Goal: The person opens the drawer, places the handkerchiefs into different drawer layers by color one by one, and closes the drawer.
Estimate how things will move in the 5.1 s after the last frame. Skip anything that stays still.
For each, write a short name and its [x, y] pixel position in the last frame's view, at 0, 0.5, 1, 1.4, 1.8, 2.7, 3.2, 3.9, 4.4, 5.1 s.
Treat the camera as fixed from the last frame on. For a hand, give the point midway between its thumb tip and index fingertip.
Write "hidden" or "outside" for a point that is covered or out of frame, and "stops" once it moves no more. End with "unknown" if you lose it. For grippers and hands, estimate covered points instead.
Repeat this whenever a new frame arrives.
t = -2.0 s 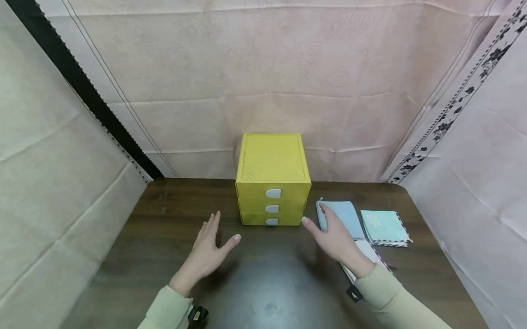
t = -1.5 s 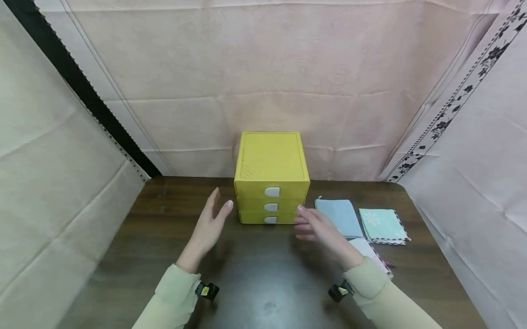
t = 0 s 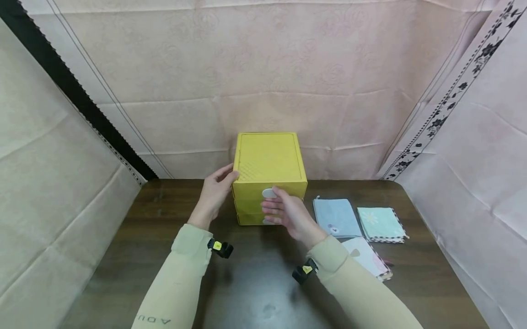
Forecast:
yellow drawer with white handle: [269, 192] [270, 194] [269, 197] [269, 198] [270, 200] [270, 207] [271, 212] [271, 217] stops
right hand: [266, 193] [266, 196] [265, 199] [263, 199] [263, 204] [264, 223] [265, 231] [264, 243] [264, 245] [312, 257]

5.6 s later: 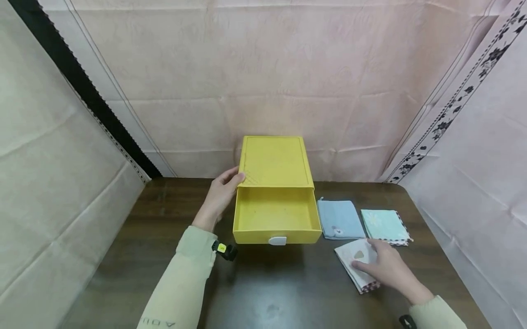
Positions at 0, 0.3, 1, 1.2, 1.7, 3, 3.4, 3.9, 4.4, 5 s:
white-pink handkerchief with checkered trim: [362, 264] [362, 264] [362, 264] [362, 264] [362, 264] [359, 198] [333, 181] [278, 189] [269, 204] [272, 208]
right hand: [358, 252] [364, 256] [366, 255] [366, 255] [366, 258] [365, 194] [337, 175] [282, 183] [272, 201] [283, 203]

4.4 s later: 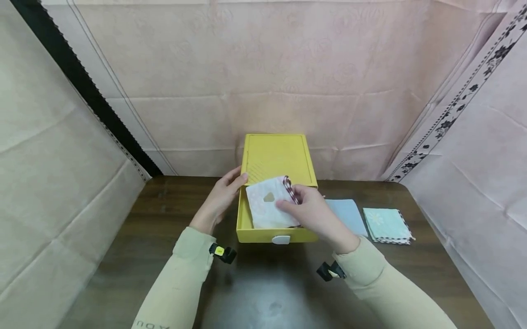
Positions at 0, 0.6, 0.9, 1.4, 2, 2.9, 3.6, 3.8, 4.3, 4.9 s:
yellow drawer with white handle: [278, 230] [278, 230] [278, 230] [278, 230] [278, 230] [278, 230] [278, 230] [278, 230] [278, 230] [284, 217]
right hand: [276, 199] [287, 202] [286, 203] [294, 196] [331, 186] [332, 239] [305, 255] [299, 253] [282, 251] [279, 244]

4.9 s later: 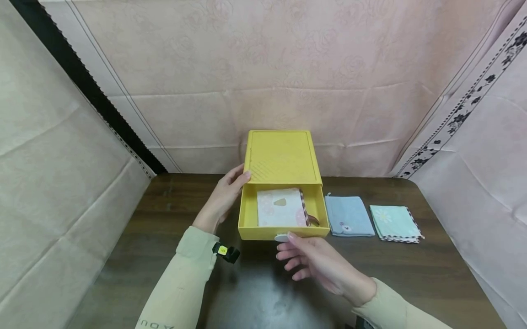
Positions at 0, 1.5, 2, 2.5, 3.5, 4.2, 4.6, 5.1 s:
yellow drawer with white handle: [283, 219] [282, 193] stops
right hand: [282, 244] [280, 196] [281, 202] [279, 212] [274, 211] [274, 212] [274, 217] [274, 228]

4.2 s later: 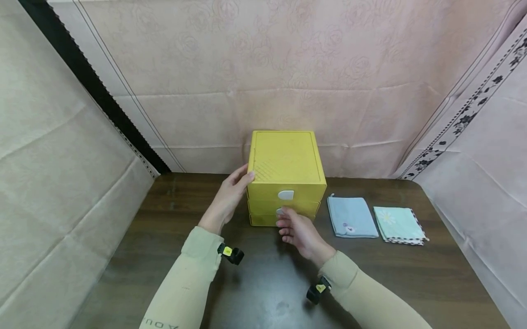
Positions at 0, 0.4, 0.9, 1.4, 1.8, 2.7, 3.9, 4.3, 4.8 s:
yellow drawer with white handle: [282, 211] [284, 214] [284, 217] [285, 222] [285, 226] stops
right hand: [277, 212] [278, 217] [278, 228] [278, 239] [278, 249] [278, 252] [319, 252] [366, 226] [398, 211]

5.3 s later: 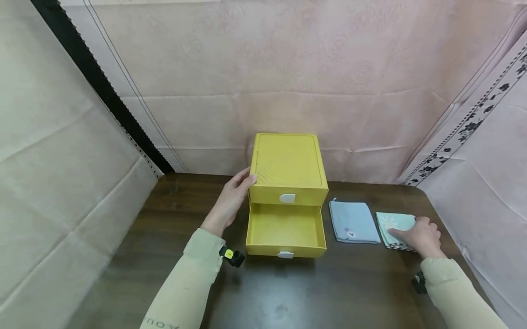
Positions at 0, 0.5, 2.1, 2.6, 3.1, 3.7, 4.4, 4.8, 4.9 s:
mint green handkerchief with checkered trim: [399, 231] [399, 231] [396, 228] [397, 221] [399, 211] [358, 217] [289, 219] [281, 219] [281, 220]

